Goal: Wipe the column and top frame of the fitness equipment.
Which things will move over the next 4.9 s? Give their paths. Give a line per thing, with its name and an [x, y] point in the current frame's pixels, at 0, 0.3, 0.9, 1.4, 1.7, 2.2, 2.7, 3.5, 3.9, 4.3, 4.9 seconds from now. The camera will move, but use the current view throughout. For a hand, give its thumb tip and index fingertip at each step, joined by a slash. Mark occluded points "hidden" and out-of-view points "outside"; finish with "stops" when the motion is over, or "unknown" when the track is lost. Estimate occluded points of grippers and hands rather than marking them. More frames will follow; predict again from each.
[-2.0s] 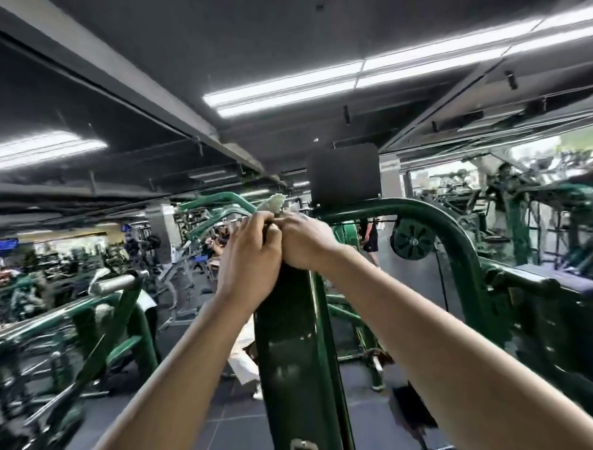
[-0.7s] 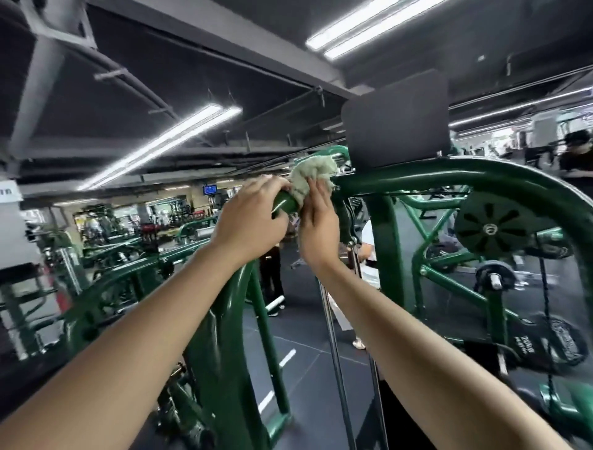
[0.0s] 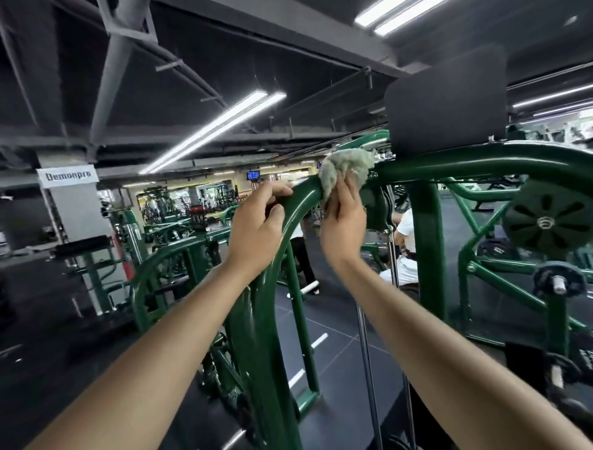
pale green cleaning cloth: [345, 167] [291, 204] [280, 252] [274, 280] [271, 315] [287, 417] [286, 372] [300, 441] [297, 437] outside outside
left hand: [280, 208]/[292, 192] [253, 208]/[264, 196] [245, 263]/[250, 250] [237, 291]/[248, 260] [227, 324]/[240, 289] [235, 367]/[238, 325] [240, 415]/[242, 356] outside/[265, 434] outside outside outside
right hand: [335, 196]/[338, 170] [295, 247]/[286, 214] [278, 287]/[275, 271] [275, 298]/[280, 289] [269, 341]/[268, 320] [294, 449]/[288, 424] [293, 403]/[286, 384] outside outside outside outside

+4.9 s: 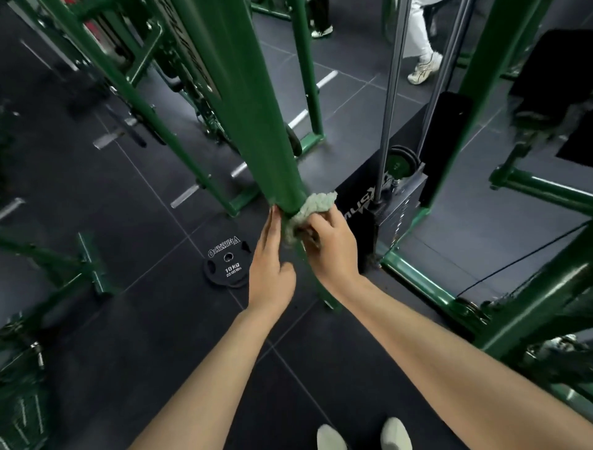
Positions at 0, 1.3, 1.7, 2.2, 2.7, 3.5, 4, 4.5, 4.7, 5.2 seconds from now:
pale green cleaning cloth: [309, 211] [330, 283] [331, 282] [331, 291] [334, 302] [340, 306] [339, 295] [340, 298] [340, 292] [337, 293]
left hand: [282, 268]/[276, 206] [315, 285]/[301, 265] [321, 289]/[310, 278] [324, 308]/[320, 293] [328, 311]/[327, 302] [331, 315]/[328, 303] [334, 312]/[323, 296] [338, 306]/[323, 294] stops
right hand: [311, 239]/[305, 225] [330, 292]/[332, 291] [335, 291]/[333, 288] [334, 298]/[335, 295] [336, 308]/[338, 302] [340, 307]/[340, 301] [340, 298]/[336, 301] [341, 301]/[338, 297] [340, 298]/[336, 292] [337, 295]/[333, 297]

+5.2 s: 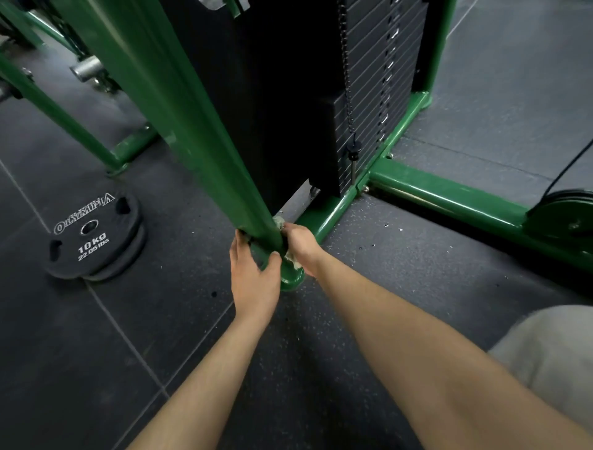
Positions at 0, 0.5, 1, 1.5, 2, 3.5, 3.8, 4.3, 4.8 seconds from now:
pale green cleaning cloth: [283, 232] [264, 192] [238, 136] [254, 166] outside hidden hidden hidden hidden
left hand: [276, 250]/[244, 224] [261, 240]/[226, 207] [235, 197]/[175, 139] [201, 143]/[102, 47] outside unknown
right hand: [281, 236]/[273, 243] [268, 204]/[253, 204] [246, 146]/[226, 154] [252, 167]/[235, 187] outside/[127, 4] unknown

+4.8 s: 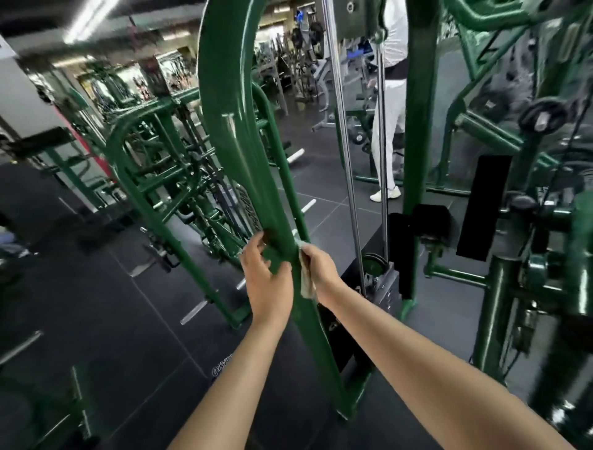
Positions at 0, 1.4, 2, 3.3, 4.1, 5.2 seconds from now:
pale green cleaning cloth: [305, 269] [262, 137] [269, 34] [303, 16] [327, 70] [343, 173]
left hand: [284, 265]/[266, 232] [232, 80]/[220, 65] outside [285, 36]/outside [323, 121]/[331, 106] [331, 202]/[332, 189]
right hand: [302, 252]/[291, 253] [266, 142]/[249, 129] [262, 45]/[248, 17] [314, 12]/[304, 1] [329, 72]/[336, 78] [345, 177]/[343, 169]

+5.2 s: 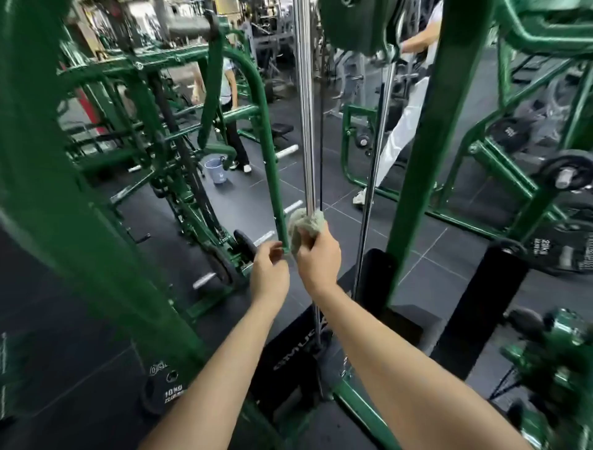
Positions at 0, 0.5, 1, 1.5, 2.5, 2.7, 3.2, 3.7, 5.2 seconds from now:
pale green cleaning cloth: [305, 227] [303, 235] [310, 372] [315, 336] [302, 152] [316, 59] outside outside [307, 105]
left hand: [281, 263]/[287, 245] [286, 288]/[291, 286] [288, 347]/[292, 338] [296, 349]/[298, 341] [297, 205]/[303, 191] [300, 150]/[307, 115] [355, 58]/[374, 19] [333, 59]/[355, 42] [297, 142]/[302, 146]
right hand: [305, 234]/[307, 221] [302, 250]/[309, 232] [322, 384]/[315, 373] [320, 344]/[314, 340] [303, 172]/[300, 148] [327, 71]/[314, 55] [384, 6]/outside [331, 19]/outside [329, 115]/[316, 82]

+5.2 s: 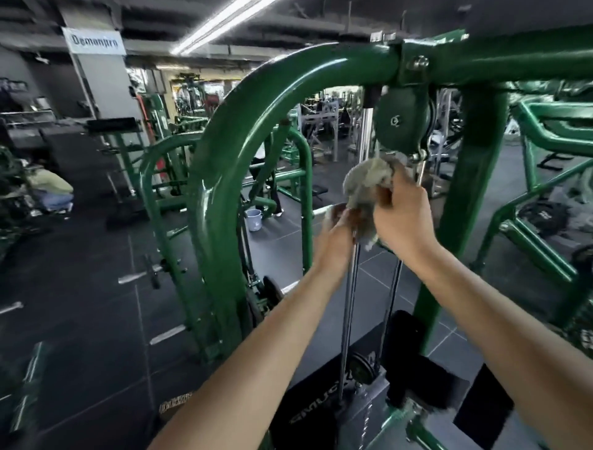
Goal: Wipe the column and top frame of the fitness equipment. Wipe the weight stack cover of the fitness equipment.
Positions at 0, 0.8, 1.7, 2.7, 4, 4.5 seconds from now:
pale green cleaning cloth: [367, 186] [135, 409] [159, 325] [236, 306] [342, 311] [384, 314]
left hand: [358, 208]/[359, 210] [148, 393]/[150, 390] [146, 314]/[156, 291] [238, 305]/[243, 303] [344, 308]/[342, 308] [382, 322]/[390, 317]
right hand: [381, 193]/[374, 173] [193, 400]/[184, 401] [168, 319]/[159, 309] [235, 311]/[241, 303] [339, 328]/[351, 327] [350, 341]/[361, 342]

